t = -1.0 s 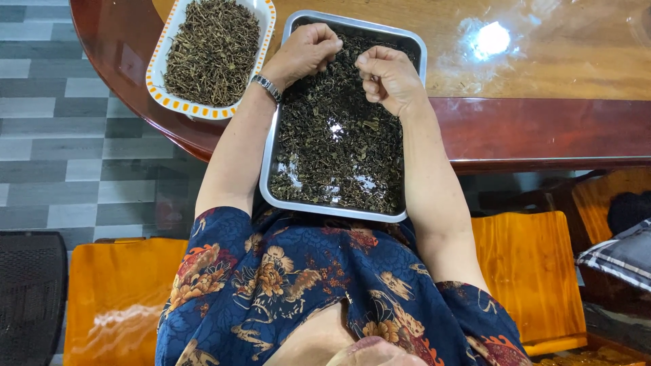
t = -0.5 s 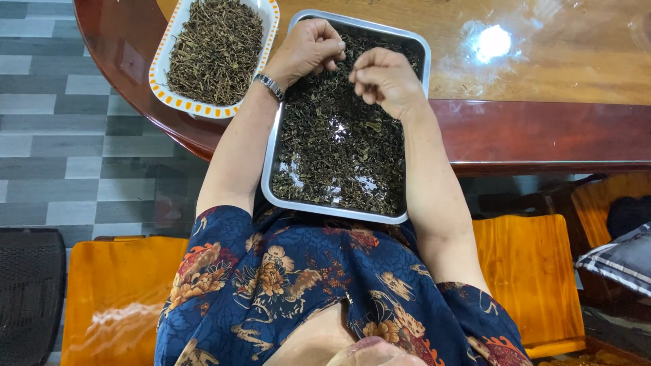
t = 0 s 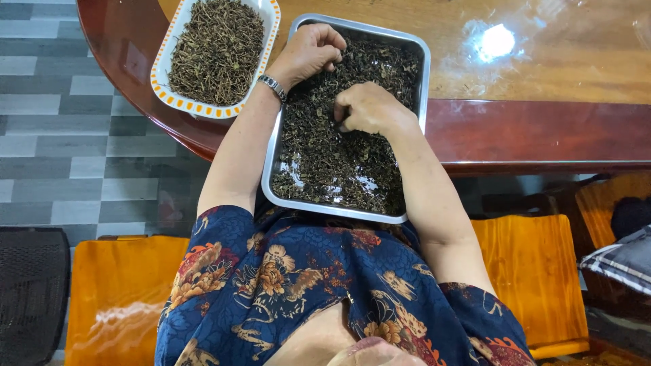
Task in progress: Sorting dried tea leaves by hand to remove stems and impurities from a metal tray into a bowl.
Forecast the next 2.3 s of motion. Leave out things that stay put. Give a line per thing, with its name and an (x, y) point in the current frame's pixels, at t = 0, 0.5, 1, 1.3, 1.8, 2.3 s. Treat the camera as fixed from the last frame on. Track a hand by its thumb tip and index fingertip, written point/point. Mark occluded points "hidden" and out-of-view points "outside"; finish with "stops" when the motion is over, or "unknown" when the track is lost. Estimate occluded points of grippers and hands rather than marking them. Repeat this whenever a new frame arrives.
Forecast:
right hand: (343, 129)/(338, 125) (357, 79)/(360, 76) (349, 124)/(352, 123) (348, 94)/(348, 97) (341, 86)/(337, 76) (346, 87)/(342, 88)

